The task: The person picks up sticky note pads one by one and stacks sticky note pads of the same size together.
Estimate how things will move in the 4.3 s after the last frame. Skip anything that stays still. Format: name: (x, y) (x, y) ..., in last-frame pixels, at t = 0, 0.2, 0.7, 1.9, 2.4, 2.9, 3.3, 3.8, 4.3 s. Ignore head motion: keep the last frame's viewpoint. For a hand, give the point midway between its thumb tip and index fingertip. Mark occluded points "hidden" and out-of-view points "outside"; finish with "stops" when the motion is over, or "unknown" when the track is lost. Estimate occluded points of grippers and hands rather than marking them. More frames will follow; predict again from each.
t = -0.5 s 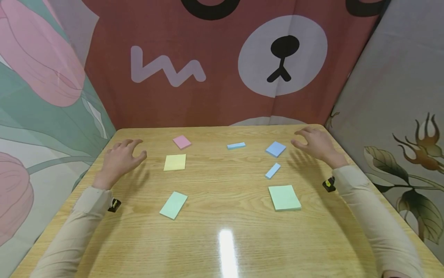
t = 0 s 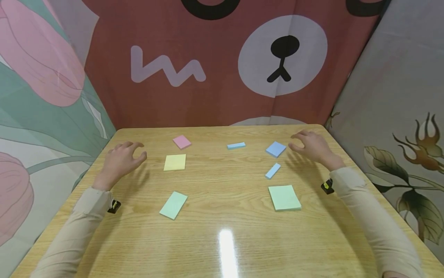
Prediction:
left hand: (145, 150) (146, 152) (149, 158) (154, 166) (161, 168) (169, 175) (172, 184) (176, 194) (179, 204)
right hand: (293, 141) (292, 143) (289, 144) (284, 145) (279, 145) stops

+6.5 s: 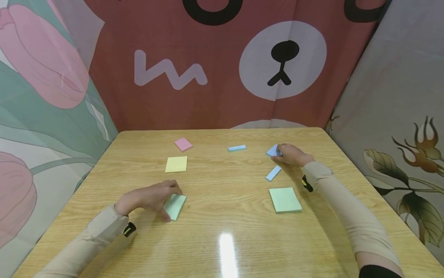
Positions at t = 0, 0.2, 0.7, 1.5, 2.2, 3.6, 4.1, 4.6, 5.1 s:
green rectangular sticky note pad: (174, 207) (175, 206) (177, 203) (186, 197) (197, 193) (204, 180) stops
left hand: (178, 210) (179, 209) (182, 205) (191, 199) (202, 194) (208, 182) (208, 181) (208, 180) (204, 180)

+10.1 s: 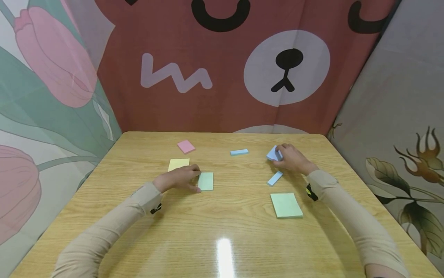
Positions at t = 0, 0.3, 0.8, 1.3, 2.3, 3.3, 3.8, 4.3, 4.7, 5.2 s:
blue wide rectangular sticky note pad: (275, 154) (274, 155) (272, 156) (267, 157) (260, 158) (255, 162) (254, 164) (252, 166) (251, 167) (246, 167)
right hand: (276, 156) (275, 157) (274, 158) (268, 159) (262, 161) (257, 165) (256, 167) (254, 169) (253, 169) (247, 170)

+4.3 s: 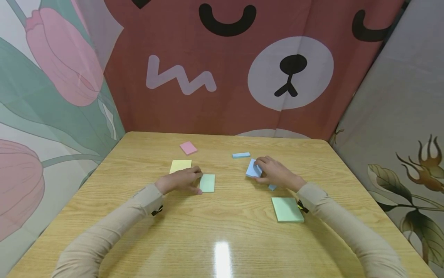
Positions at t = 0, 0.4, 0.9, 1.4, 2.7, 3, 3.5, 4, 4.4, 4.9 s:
blue wide rectangular sticky note pad: (254, 169) (253, 170) (248, 170) (243, 172) (232, 174) (229, 175) (227, 177) (226, 178) (222, 178) (218, 178)
right hand: (256, 172) (255, 172) (249, 173) (244, 175) (233, 178) (231, 179) (228, 181) (227, 181) (224, 181) (218, 182)

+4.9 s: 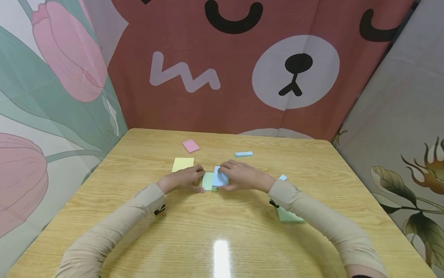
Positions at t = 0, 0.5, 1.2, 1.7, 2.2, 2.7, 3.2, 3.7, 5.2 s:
blue wide rectangular sticky note pad: (221, 177) (216, 180) (211, 180) stops
right hand: (221, 180) (217, 182) (212, 183) (210, 183) (209, 183) (209, 184) (213, 182) (217, 182) (217, 182)

